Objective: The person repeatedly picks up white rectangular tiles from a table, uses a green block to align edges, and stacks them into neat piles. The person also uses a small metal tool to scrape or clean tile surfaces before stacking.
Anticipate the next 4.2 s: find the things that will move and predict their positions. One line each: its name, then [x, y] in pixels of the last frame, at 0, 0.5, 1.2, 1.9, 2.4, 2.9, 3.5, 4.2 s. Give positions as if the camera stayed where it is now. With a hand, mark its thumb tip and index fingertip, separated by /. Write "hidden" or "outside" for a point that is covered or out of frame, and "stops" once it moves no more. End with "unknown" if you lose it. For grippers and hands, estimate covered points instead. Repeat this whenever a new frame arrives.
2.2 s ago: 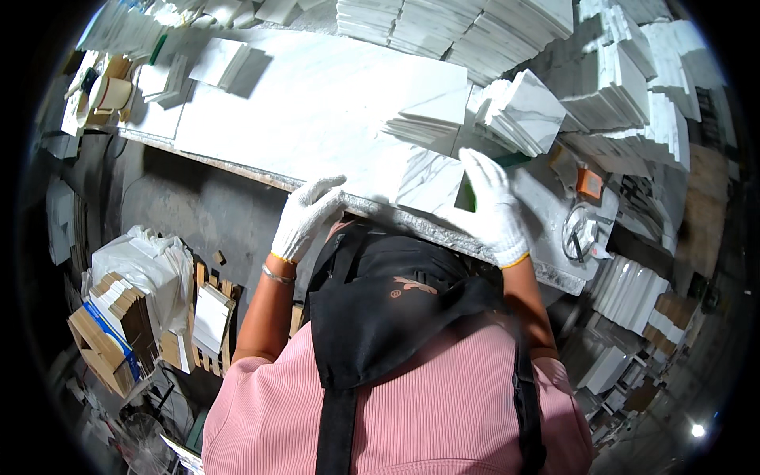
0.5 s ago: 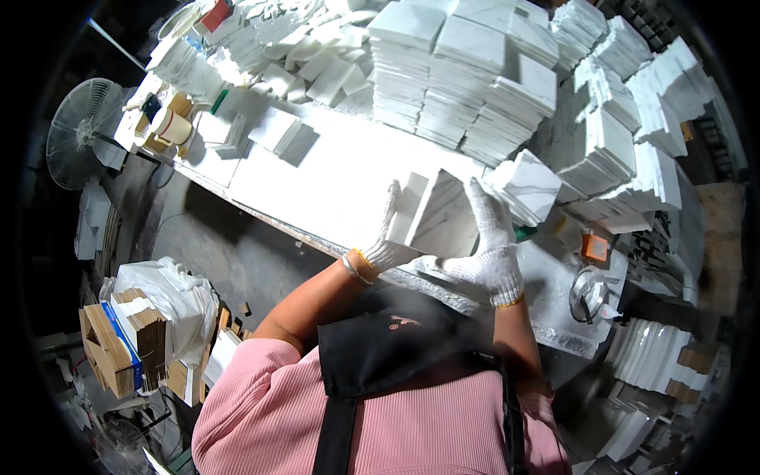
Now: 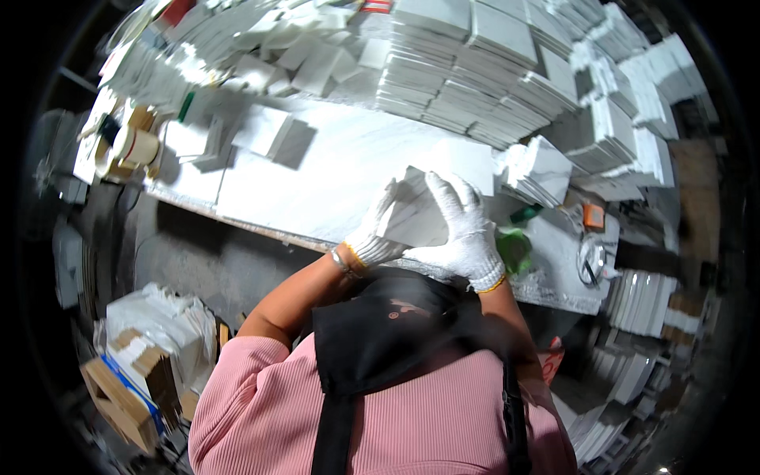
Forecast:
grey-veined white marble tile: [418, 215] [439, 228] [518, 241] [489, 201] [442, 204] [434, 198] [553, 104] [551, 72]
white square marble tile: [398, 204] [396, 209] [378, 200] stops
white square marble tile: [463, 164] [463, 164] [439, 170] [454, 179] [434, 196] [429, 190] [544, 90] [552, 71]
left hand: [423, 232]/[436, 200] [384, 183]/[410, 188] [440, 205]/[438, 139] [423, 157]/[463, 173] [420, 192]/[456, 190] [428, 240]/[436, 197] [373, 139]/[436, 142] [366, 157]/[406, 158]
right hand: [411, 250]/[429, 175] [421, 267]/[463, 199] [492, 271]/[541, 229] [465, 237]/[522, 173] [436, 250]/[480, 166] [425, 232]/[446, 159] [542, 149]/[560, 66] [557, 108]/[539, 44]

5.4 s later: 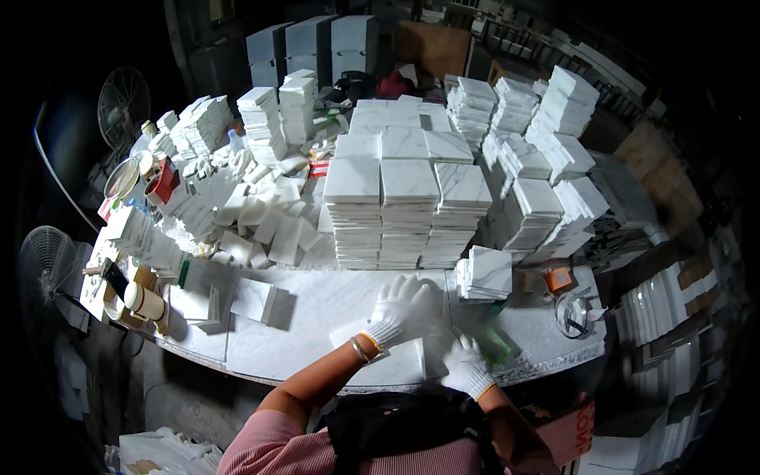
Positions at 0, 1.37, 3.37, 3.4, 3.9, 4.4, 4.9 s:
white square marble tile: [418, 302] [386, 324] [369, 342] [368, 338] [355, 133] [364, 143] hidden
white square marble tile: [439, 357] [444, 354] [387, 342] [387, 338] [358, 129] [363, 138] [366, 143]
left hand: [434, 330]/[424, 284] [354, 302]/[405, 309] [366, 328]/[387, 321] [363, 325]/[386, 319] [297, 289]/[337, 261] [282, 317]/[303, 301] [281, 218]/[293, 204]
right hand: [442, 379]/[444, 354] [458, 366]/[469, 319] [386, 370]/[370, 310] [387, 366]/[368, 306] [372, 172]/[352, 109] [373, 161]/[350, 124] [365, 142]/[362, 124]

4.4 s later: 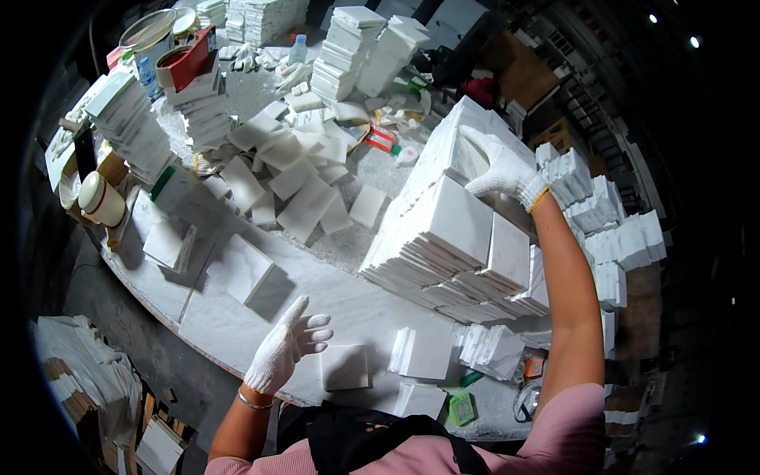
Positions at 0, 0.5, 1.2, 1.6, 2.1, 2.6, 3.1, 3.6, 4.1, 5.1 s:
white square marble tile: [344, 367] [344, 367] [344, 367] [344, 367] [344, 367] [349, 374] [369, 407] [383, 403] [381, 389] [530, 202]
white square marble tile: [422, 401] [422, 401] [422, 401] [422, 401] [417, 400] [424, 414] [378, 402] [381, 391] [385, 380] [532, 196]
left hand: [285, 327]/[306, 298] [347, 212]/[357, 187] [424, 127]/[418, 116] [314, 292]/[312, 269] [296, 371]/[281, 333] [346, 382]/[350, 329] [349, 373]/[376, 371] [370, 383]/[396, 374] [356, 347]/[393, 354] [340, 327]/[383, 318]
right hand: [469, 188]/[463, 127] [474, 164]/[473, 135] [521, 377]/[528, 349] [416, 426]/[442, 386] [414, 416]/[429, 378] [400, 437]/[439, 388] [363, 429]/[403, 379] [416, 431]/[447, 366] [370, 408]/[395, 351] [523, 234]/[526, 160]

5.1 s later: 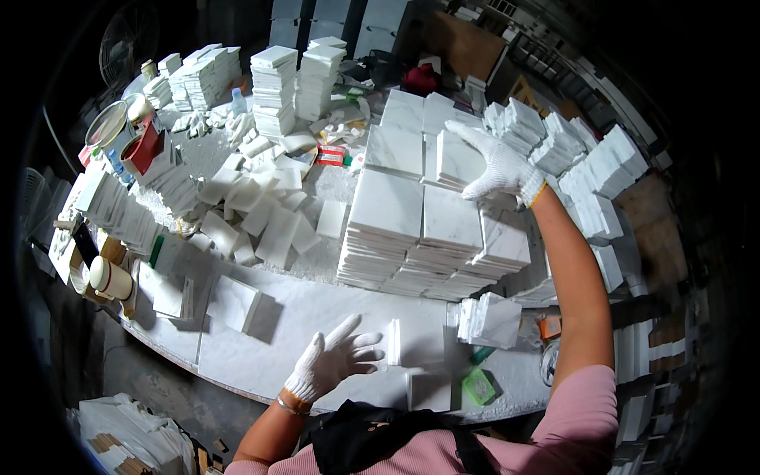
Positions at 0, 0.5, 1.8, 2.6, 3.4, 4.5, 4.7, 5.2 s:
white square marble tile: [464, 158] [449, 157] stops
white square marble tile: [430, 392] [430, 392] [430, 392] [430, 392] [430, 392] [460, 394] [465, 388] [409, 377]
white square marble tile: [420, 341] [420, 341] [420, 341] [420, 341] [420, 341] [419, 342] [431, 340] [396, 379]
left hand: [315, 330]/[361, 316] [305, 332]/[340, 317] [312, 340]/[340, 324] [395, 369]/[392, 337] [348, 396]/[354, 372] [427, 359]/[435, 310] [435, 353]/[438, 301] [388, 356]/[416, 351]
right hand: [470, 197]/[450, 126] [455, 192]/[433, 130] [448, 187]/[434, 131] [435, 391]/[439, 363] [427, 406]/[427, 365] [443, 427]/[470, 371] [443, 419]/[482, 364] [401, 406]/[420, 351]

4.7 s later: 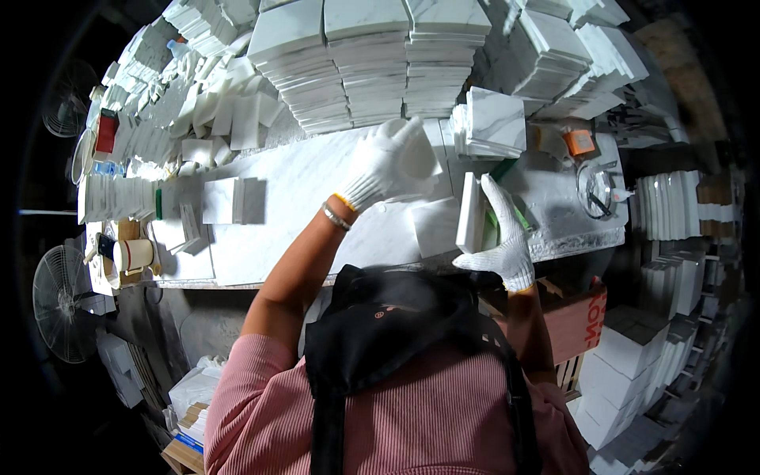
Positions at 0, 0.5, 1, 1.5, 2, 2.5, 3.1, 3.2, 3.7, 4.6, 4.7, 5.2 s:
white square marble tile: [471, 214] [393, 209] [391, 195] outside outside stops
white square marble tile: [413, 159] [372, 210] [373, 194] outside outside outside hidden hidden hidden hidden hidden hidden
white square marble tile: [436, 227] [436, 227] [436, 227] [436, 227] [436, 227] [436, 227] [436, 227] [436, 227] [433, 227] [388, 217] [387, 218] [399, 219]
white square marble tile: hidden hidden hidden [407, 167] [407, 167] [407, 167] [407, 167] [407, 167] [407, 171] [369, 217] [370, 219] [393, 225]
left hand: [429, 178]/[416, 116] [365, 189]/[405, 179] [360, 174]/[404, 166] [313, 166]/[367, 138] unknown
right hand: [456, 261]/[485, 179] [397, 249]/[389, 169] [396, 231]/[367, 151] outside outside outside [438, 237]/[424, 199] [437, 250]/[427, 212] [442, 253]/[436, 216] [393, 254]/[385, 175] [390, 254]/[382, 174] [445, 211]/[462, 138]

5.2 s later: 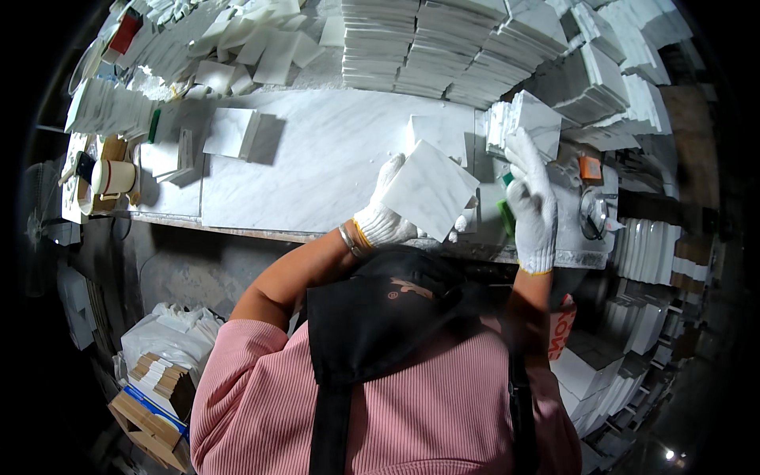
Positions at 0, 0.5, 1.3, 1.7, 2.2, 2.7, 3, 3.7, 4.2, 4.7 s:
white square marble tile: [431, 189] [412, 154] outside outside outside hidden hidden hidden hidden hidden
white square marble tile: [427, 194] [396, 149] outside outside hidden hidden hidden hidden hidden hidden
white square marble tile: hidden hidden [452, 209] [452, 209] [452, 209] [452, 209] [452, 209] [495, 217] [462, 181] [411, 181]
white square marble tile: [441, 134] [441, 134] [441, 134] [441, 134] [441, 134] [441, 134] [441, 134] [443, 144] [417, 167] [400, 174]
left hand: [400, 150]/[454, 163] [378, 129]/[432, 135] [276, 124]/[331, 101] [293, 114]/[345, 97] [383, 155]/[371, 124] [348, 180]/[338, 144] [372, 182]/[360, 141] [445, 170]/[451, 113] [387, 139]/[433, 149] [386, 159]/[422, 160]
right hand: [502, 190]/[515, 130] [411, 195]/[419, 104] outside outside [486, 191]/[477, 148] [465, 242]/[471, 193] [452, 232]/[445, 186] [522, 223]/[478, 195] [440, 225]/[476, 144] [409, 221]/[421, 138]

